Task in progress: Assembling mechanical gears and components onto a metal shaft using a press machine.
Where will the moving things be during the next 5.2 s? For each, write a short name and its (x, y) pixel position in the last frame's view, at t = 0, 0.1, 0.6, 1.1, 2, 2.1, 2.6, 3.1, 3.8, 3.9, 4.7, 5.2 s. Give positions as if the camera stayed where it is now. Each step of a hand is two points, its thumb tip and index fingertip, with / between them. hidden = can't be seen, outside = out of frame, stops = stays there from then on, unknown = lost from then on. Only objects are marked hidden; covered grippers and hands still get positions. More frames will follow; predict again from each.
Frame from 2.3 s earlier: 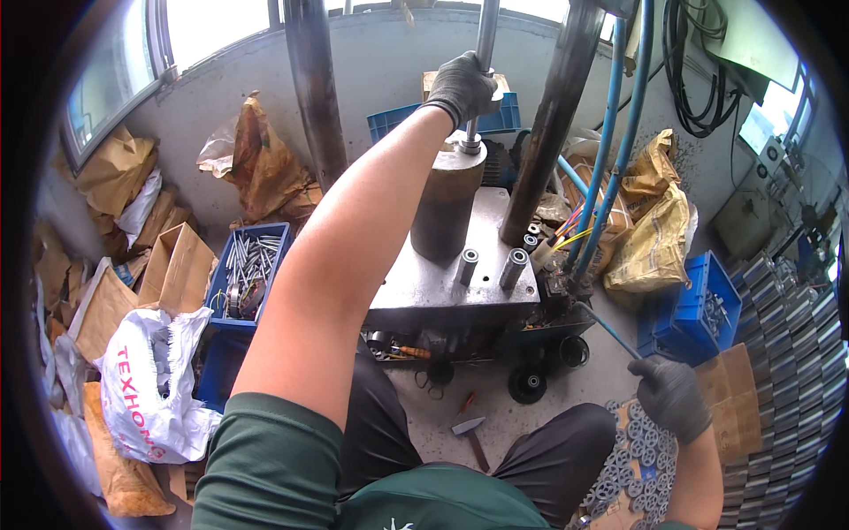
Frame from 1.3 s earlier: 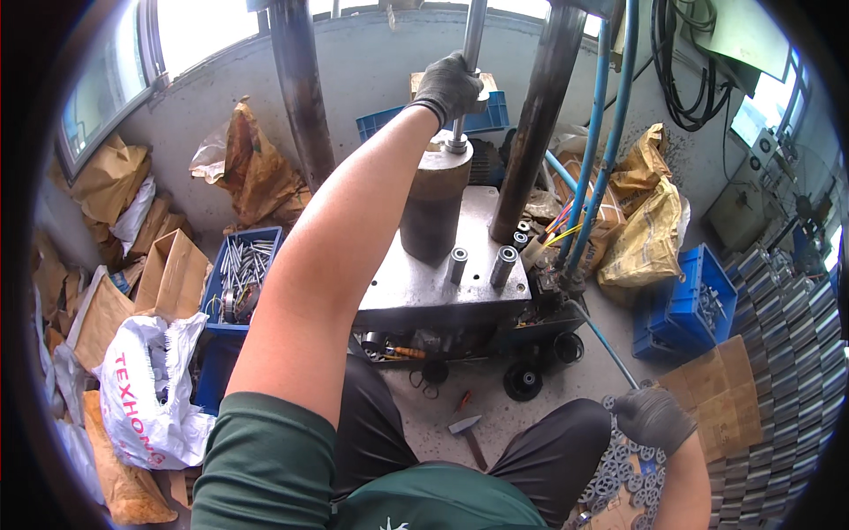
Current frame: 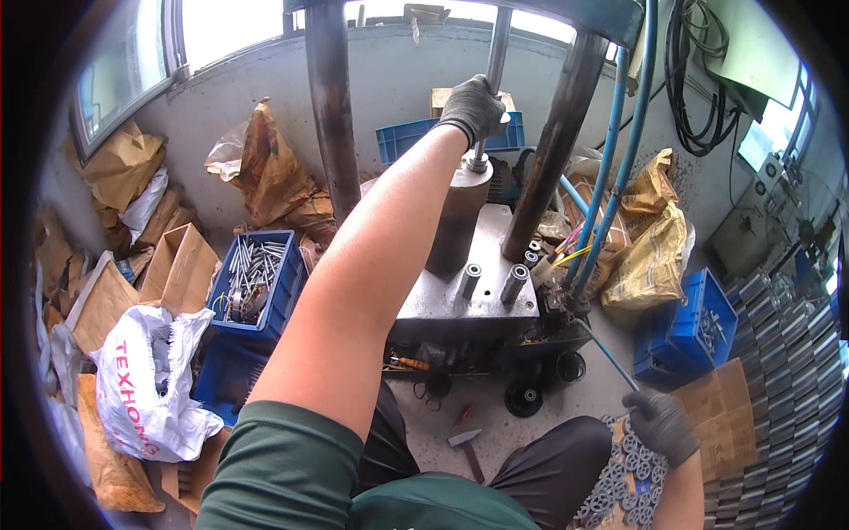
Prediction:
steel shaft with fitted gear and bearing: (488, 114) (489, 112) (488, 114) (488, 114) (487, 114) (486, 114) (481, 113) (438, 106) (430, 160) (426, 230) (453, 329) (471, 398)
blue press lever with chrome knob: (613, 360) (613, 362) (614, 363) (614, 362) (614, 360) (614, 362) (610, 355) (622, 310) (626, 304) (627, 312) (633, 350) (633, 350)
steel sleeve tube: (500, 46) (501, 45) (500, 50) (498, 55) (496, 59) (495, 60) (488, 59) (447, 43) (326, 175) (323, 226) (417, 273) hidden
left hand: (503, 118)/(491, 105) (506, 109)/(493, 101) (500, 115)/(492, 100) (505, 117)/(485, 96) (499, 105)/(487, 95) (503, 110)/(488, 96) (495, 112)/(483, 99) (470, 108)/(464, 101) (430, 162)/(430, 149) (422, 223)/(422, 202) (436, 288)/(454, 306) (489, 368)/(493, 374)
right hand: (633, 414)/(628, 401) (629, 422)/(623, 410) (627, 420)/(623, 415) (629, 420)/(624, 409) (631, 413)/(627, 400) (629, 420)/(624, 408) (631, 411)/(625, 397) (685, 268)/(683, 258) (668, 252)/(670, 248) (669, 264)/(671, 260) (516, 409)/(522, 391) (499, 399)/(473, 403)

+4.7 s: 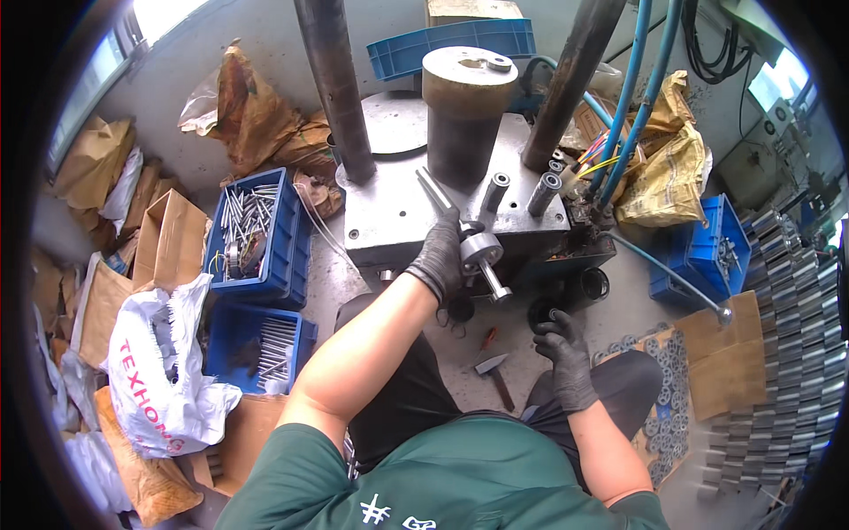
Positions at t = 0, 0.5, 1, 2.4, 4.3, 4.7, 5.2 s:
steel shaft with fitted gear and bearing: (478, 250) (506, 327) (570, 361) outside hidden hidden hidden
left hand: (455, 206)/(476, 224) (526, 292)/(527, 297) (523, 334)/(538, 319) (538, 337)/(556, 332) (384, 300)/(382, 290) (402, 451)/(399, 448) (421, 445)/(418, 443)
right hand: (551, 335)/(554, 315) (535, 325)/(507, 331) (602, 354)/(563, 364) outside (619, 293)/(617, 284) (585, 285)/(584, 278) (614, 296)/(612, 296)

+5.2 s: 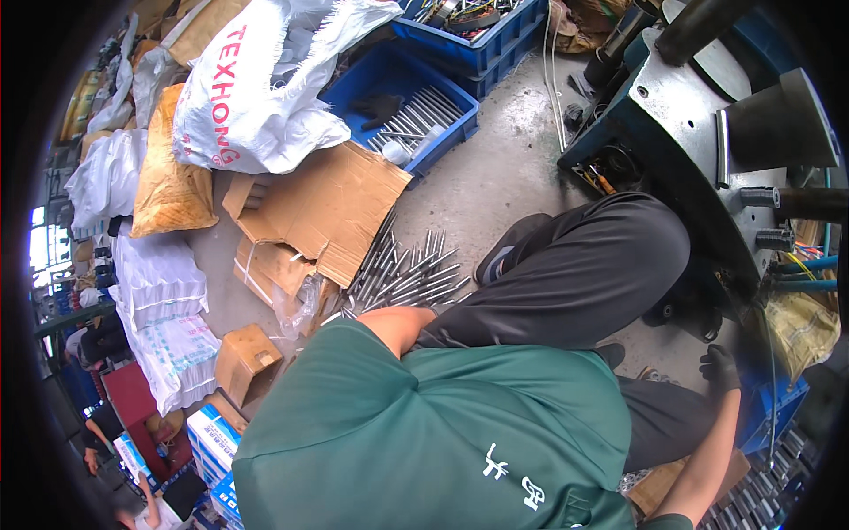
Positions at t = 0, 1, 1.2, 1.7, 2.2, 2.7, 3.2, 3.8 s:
steel shaft: hidden hidden hidden (519, 179) (738, 110) (741, 118) (763, 267) (787, 324)
small ball bearing: hidden hidden hidden (791, 247) (785, 239) (806, 275) (815, 306) hidden
left hand: (484, 307)/(482, 302) (510, 325)/(510, 320) (493, 315)/(494, 309) (521, 183)/(520, 177) (749, 86)/(748, 80) (732, 150)/(725, 139) (736, 276)/(736, 274) (781, 307)/(802, 297)
right hand: (715, 358)/(711, 356) (704, 367)/(700, 367) (704, 358)/(701, 357) (772, 285)/(782, 274) (776, 247)/(788, 239) (799, 274)/(808, 271) (808, 312)/(816, 301) (794, 312)/(783, 292)

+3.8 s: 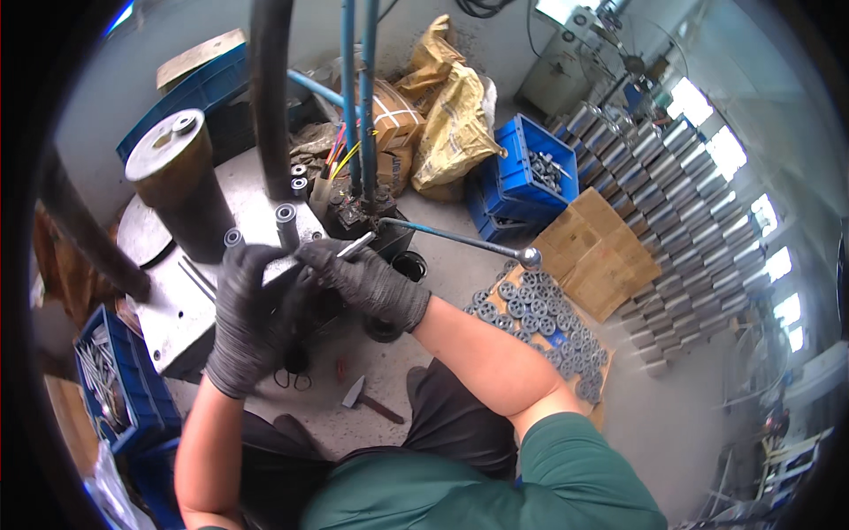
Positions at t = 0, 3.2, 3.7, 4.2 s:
steel shaft: (325, 261) (551, 433) (549, 419) hidden
right hand: (309, 253)/(297, 260) (557, 416)/(547, 418) (562, 406)/(549, 411) (560, 435)/(553, 434)

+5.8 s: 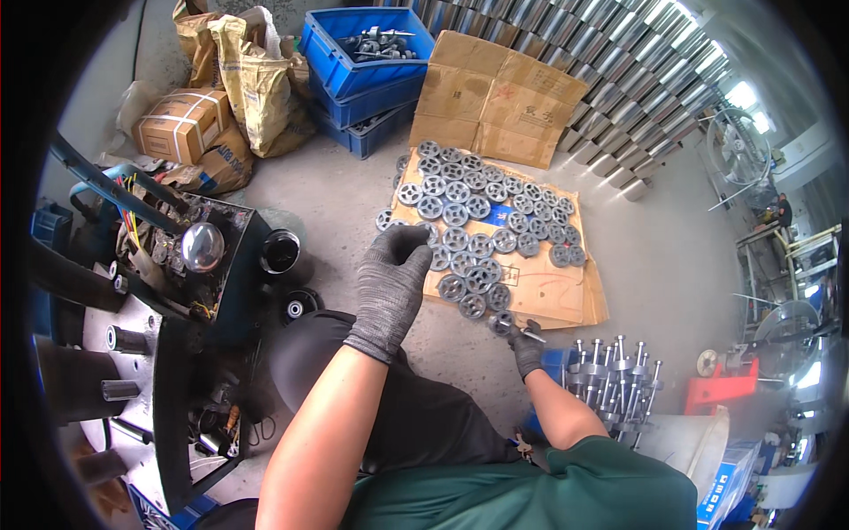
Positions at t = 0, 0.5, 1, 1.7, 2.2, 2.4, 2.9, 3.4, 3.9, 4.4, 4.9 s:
steel shaft: (520, 331) (526, 329) (504, 279) (511, 266) (428, 232) (392, 212) (279, 256) (147, 401) (129, 425) (211, 426) (253, 445)
small ball bearing: hidden hidden hidden hidden hidden hidden (281, 256) (144, 398) (124, 419) (206, 412) (242, 430)
cluster of three spoked gears: hidden hidden (455, 287) (483, 332) (432, 301) (407, 285) (260, 349) (231, 477) (146, 513) (160, 503) (160, 505)
spoked metal gear: hidden hidden hidden hidden hidden hidden (298, 311) (229, 456) (162, 470) (192, 452) (262, 487)
spoked metal gear: hidden hidden hidden hidden hidden hidden (313, 298) (222, 458) (176, 470) (223, 463) (287, 491)
left hand: (425, 251)/(423, 236) (396, 279)/(395, 263) (233, 426)/(224, 413) (252, 428)/(240, 406) (224, 430)/(214, 412) (225, 430)/(216, 413) (253, 378)/(260, 371) (265, 444)/(248, 427) (159, 515)/(147, 517) (167, 482)/(150, 478) (163, 480)/(149, 477)
right hand: (513, 323)/(521, 322) (494, 312)/(501, 315) (490, 292)/(494, 292) (505, 288)/(510, 285) (450, 268)/(446, 249) (435, 245)/(427, 227) (308, 288)/(306, 267) (206, 448)/(185, 429) (167, 465)/(153, 455) (210, 453)/(208, 452) (269, 479)/(267, 482)

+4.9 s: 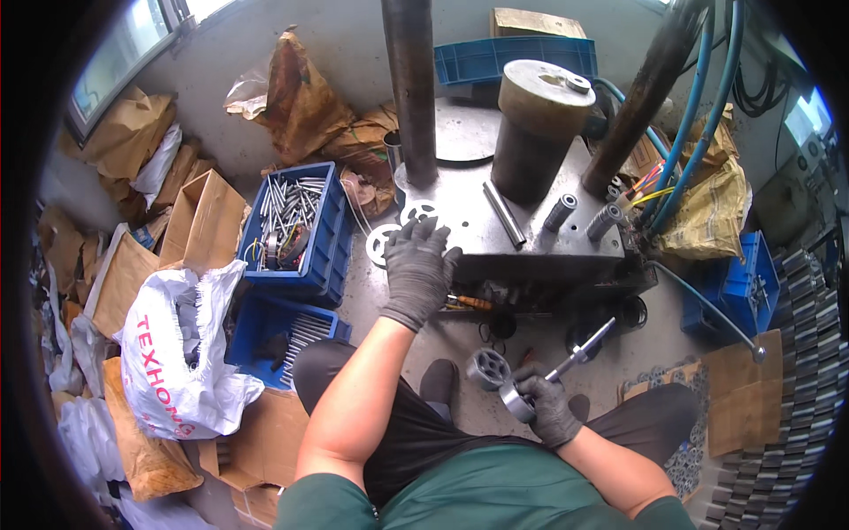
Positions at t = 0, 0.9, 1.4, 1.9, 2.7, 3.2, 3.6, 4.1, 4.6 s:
steel sleeve tube: (503, 213) (503, 213) (503, 213) (503, 213) (503, 213) (502, 213) (502, 213) (536, 187) (532, 232)
steel shaft: (566, 364) (634, 378) (671, 349) (605, 382) (569, 320) (523, 304) (519, 273) (547, 284) (547, 280)
small ball bearing: (580, 354) (638, 375) (680, 328) (610, 379) (571, 312) (519, 287) (515, 251) (546, 260) (546, 269)
spoked metal gear: (488, 368) (583, 419) (567, 390) (479, 205) (478, 219) stops
spoked metal gear: (519, 400) (597, 407) (650, 397) (571, 388) (569, 369) (544, 361) (533, 321) (557, 325) (559, 299)
left hand: (451, 250)/(444, 229) (605, 384)/(579, 373) (618, 365)/(602, 383) (491, 209)/(478, 186) (577, 360)/(571, 350) (541, 322)/(544, 330) (533, 286)/(538, 296) (563, 301)/(560, 301) (566, 291)/(564, 281)
right hand: (524, 381)/(517, 379) (595, 404)/(593, 378) (658, 392)/(635, 369) (570, 385)/(569, 367) (589, 349)/(585, 333) (580, 355)/(579, 338) (570, 367)/(573, 349) (589, 404)/(594, 388) (576, 384)/(577, 375)

